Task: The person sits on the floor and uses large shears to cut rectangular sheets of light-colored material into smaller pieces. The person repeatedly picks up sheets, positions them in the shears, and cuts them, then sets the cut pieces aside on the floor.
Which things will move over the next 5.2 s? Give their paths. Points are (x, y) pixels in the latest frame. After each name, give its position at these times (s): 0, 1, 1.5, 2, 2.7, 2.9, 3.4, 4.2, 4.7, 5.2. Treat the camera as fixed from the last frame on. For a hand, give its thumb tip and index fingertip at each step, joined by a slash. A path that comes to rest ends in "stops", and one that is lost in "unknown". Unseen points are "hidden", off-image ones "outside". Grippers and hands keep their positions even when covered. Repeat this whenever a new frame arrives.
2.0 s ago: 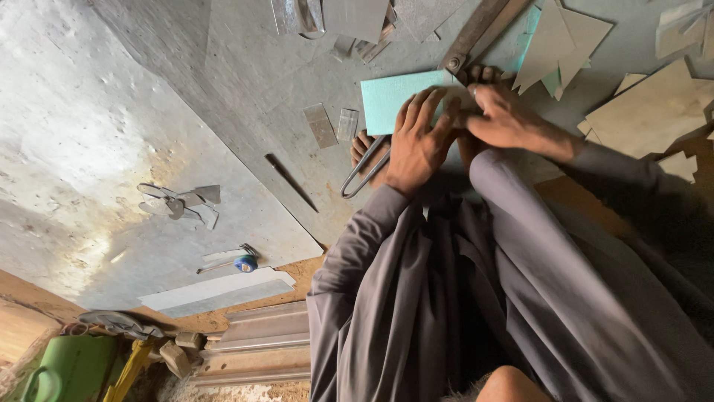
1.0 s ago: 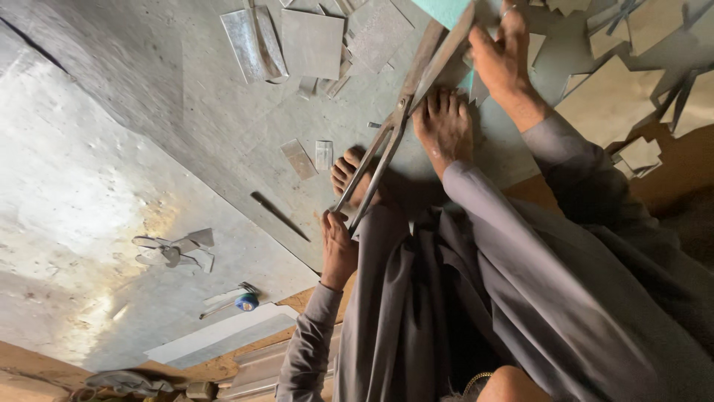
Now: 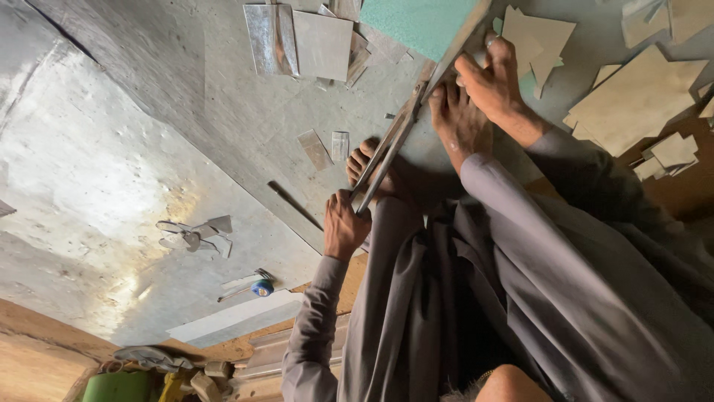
large metal shears: (421, 92) (451, 66) (451, 66) (451, 66) (451, 66) (451, 66) (451, 66) (395, 117) (409, 109) (418, 97)
teal and silver sheet: (417, 22) outside outside (393, 68) (417, 96) (416, 92) (415, 86) (443, 67) outside (442, 17)
gray triangular metal template: hidden (443, 112) (370, 152) (371, 131) (436, 99) (439, 95) (441, 93) (476, 55) hidden hidden
left hand: (364, 210)/(351, 196) (420, 146)/(403, 139) (375, 153)/(370, 154) (384, 146)/(380, 144) (435, 134)/(421, 97) (437, 130)/(423, 92) (442, 120)/(430, 83) (403, 165)/(394, 136) (348, 230)/(349, 216) (359, 230)/(357, 203)
right hand: (457, 57)/(469, 65) (471, 124)/(471, 120) (470, 68)/(500, 35) (422, 83)/(420, 64) (461, 122)/(457, 80) (460, 113)/(456, 78) (461, 108)/(458, 77) (468, 81)/(481, 52) outside (487, 34)/(497, 9)

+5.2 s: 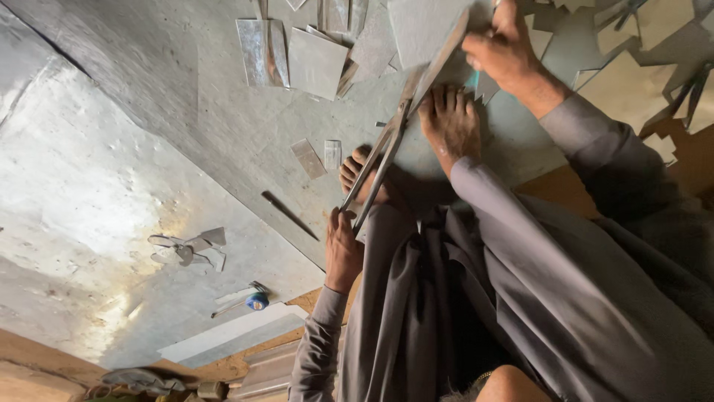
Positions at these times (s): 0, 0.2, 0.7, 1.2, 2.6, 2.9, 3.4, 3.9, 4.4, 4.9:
large metal shears: (405, 107) (413, 102) (413, 103) (408, 102) (403, 109) (402, 101) (418, 88) stops
teal and silver sheet: (426, 29) (425, 44) (421, 46) (418, 41) (414, 53) (397, 45) (397, 45) (397, 45) (391, 85) (391, 109)
gray triangular metal template: hidden hidden hidden hidden (460, 45) (466, 43) (418, 138) (374, 149) (392, 153) (420, 114)
left hand: (353, 238)/(350, 211) (356, 234)/(359, 211) (356, 239)/(364, 217) (360, 226)/(343, 197) (360, 198)/(346, 200) (362, 200)/(341, 202) (420, 138)/(404, 120) (360, 166)/(350, 144) (381, 162)/(371, 148) (418, 126)/(397, 122)
right hand: (471, 44)/(479, 20) (461, 61)/(478, 58) (461, 63)/(473, 49) (459, 61)/(474, 46) (450, 69)/(464, 56) (460, 67)/(478, 54) (448, 144)/(457, 134) (436, 60)/(458, 12) (420, 84)/(418, 71) (447, 129)/(444, 97)

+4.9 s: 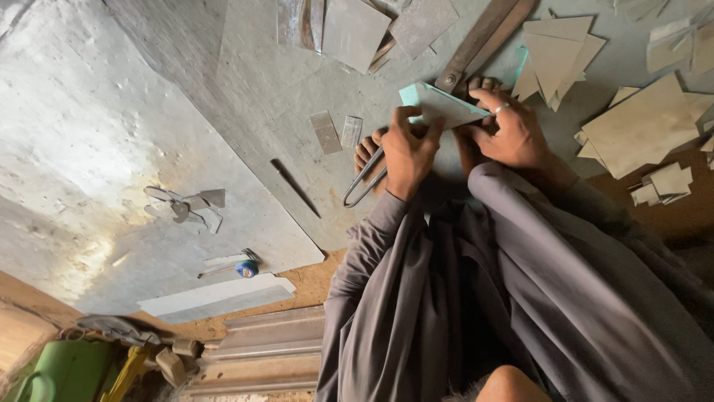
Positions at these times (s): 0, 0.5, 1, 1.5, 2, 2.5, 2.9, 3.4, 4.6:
large metal shears: (451, 78) (451, 78) (451, 78) (451, 78) (451, 78) (438, 95) (430, 101) (441, 92) (424, 99)
teal and silver sheet: (415, 97) (419, 90) (418, 87) (430, 91) (428, 89) (460, 79) outside (482, 26) (469, 26)
gray triangular metal template: (444, 107) (448, 108) (450, 105) (448, 109) (447, 105) (483, 81) outside hidden hidden
left hand: (440, 119)/(419, 112) (447, 132)/(433, 99) (447, 132)/(440, 100) (446, 140)/(450, 109) (445, 136)/(449, 108) (394, 167)/(393, 139) (349, 213)/(353, 197) (363, 218)/(371, 188) (367, 186)/(349, 185)
right hand: (468, 127)/(471, 93) (476, 123)/(471, 100) (474, 123)/(468, 100) (463, 126)/(468, 127) (450, 131)/(467, 120) (475, 105)/(491, 101) outside/(570, 3) (485, 68)/(489, 72) (471, 65)/(480, 73)

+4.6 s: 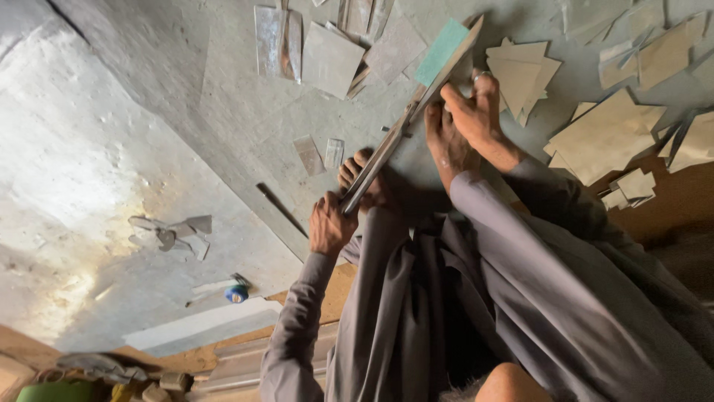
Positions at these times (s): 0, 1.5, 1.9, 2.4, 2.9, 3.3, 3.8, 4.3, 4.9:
large metal shears: (406, 118) (419, 93) stops
teal and silver sheet: (442, 51) (417, 37) stops
gray triangular metal template: hidden (367, 141) (353, 151) (345, 151) (334, 145) (326, 135) (319, 122) stops
stack of silver and teal triangles: (522, 74) (522, 74) (507, 68) (515, 77) (525, 87) (506, 88) (470, 120) (394, 161) (402, 160)
small bunch of teal triangles: hidden hidden hidden (536, 62) (536, 62) (536, 62) (536, 62) (536, 72) (544, 84)
left hand: (356, 203)/(338, 202) (356, 151)/(359, 149) (340, 158)/(342, 157) (332, 157)/(335, 157) (323, 154)/(326, 154) (316, 146)/(318, 146) (431, 138)/(424, 121) (375, 132)/(393, 145) (392, 131)/(407, 141)
right hand: (447, 86)/(455, 93) (500, 108)/(506, 103) (473, 102)/(522, 46) (496, 91)/(526, 68) (526, 87)/(539, 80) (495, 104)/(507, 85) (467, 129)/(467, 107) (501, 108)/(527, 71) (512, 108)/(523, 100)

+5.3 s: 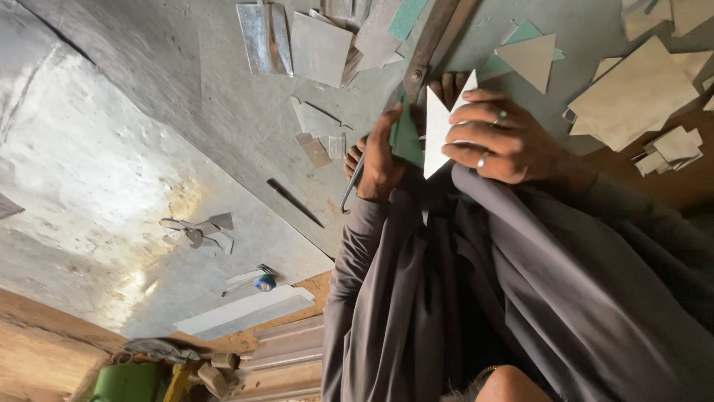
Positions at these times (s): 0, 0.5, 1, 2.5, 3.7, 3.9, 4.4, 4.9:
stack of silver and teal triangles: (406, 136) (404, 135) (413, 124) (413, 133) (418, 125) (410, 122) (419, 116) (421, 120)
small bunch of teal triangles: (444, 125) (417, 124) (395, 132) hidden hidden hidden hidden hidden
teal triangular piece: (515, 42) (515, 42) (515, 42) (522, 43) (422, 125) hidden hidden hidden
gray triangular piece: (531, 59) (531, 59) (531, 59) (531, 59) (531, 59) (508, 43) (477, 77) (421, 121)
left hand: (396, 107)/(419, 106) (398, 107)/(418, 112) (402, 100)/(425, 99) (404, 116)/(427, 100) (405, 97)/(432, 94) (396, 99)/(424, 94) (405, 94)/(429, 88) (400, 96)/(433, 93)
right hand: (456, 157)/(447, 149) (456, 152)/(453, 147) (440, 147)/(432, 147) (517, 60)/(542, 20) (470, 105)/(467, 82) (506, 58)/(533, 13) (486, 98)/(498, 90) (431, 154)/(435, 99)

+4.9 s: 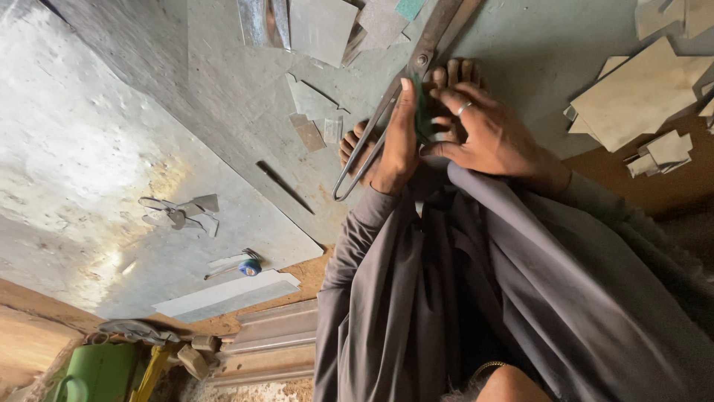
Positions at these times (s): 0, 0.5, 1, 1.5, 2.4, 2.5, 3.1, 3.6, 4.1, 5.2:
stack of silver and teal triangles: (422, 114) (411, 117) (438, 152) (441, 158) (444, 161) (443, 162) (430, 145) (431, 133) (431, 133) (432, 139)
left hand: (400, 87)/(433, 86) (417, 138)/(399, 107) (445, 187)/(423, 134) (438, 189)/(424, 135) (442, 190)/(424, 136) (440, 190)/(425, 138) (418, 176)/(400, 131) (426, 172)/(423, 146) (443, 182)/(423, 147) (435, 173)/(422, 144)
right hand: (430, 150)/(437, 92) (413, 128)/(411, 94) (435, 154)/(417, 132) (440, 158)/(414, 127) (446, 158)/(423, 128) (445, 161)/(420, 129) (435, 152)/(425, 137) (436, 147)/(429, 137) (437, 148)/(431, 141) (439, 145)/(436, 143)

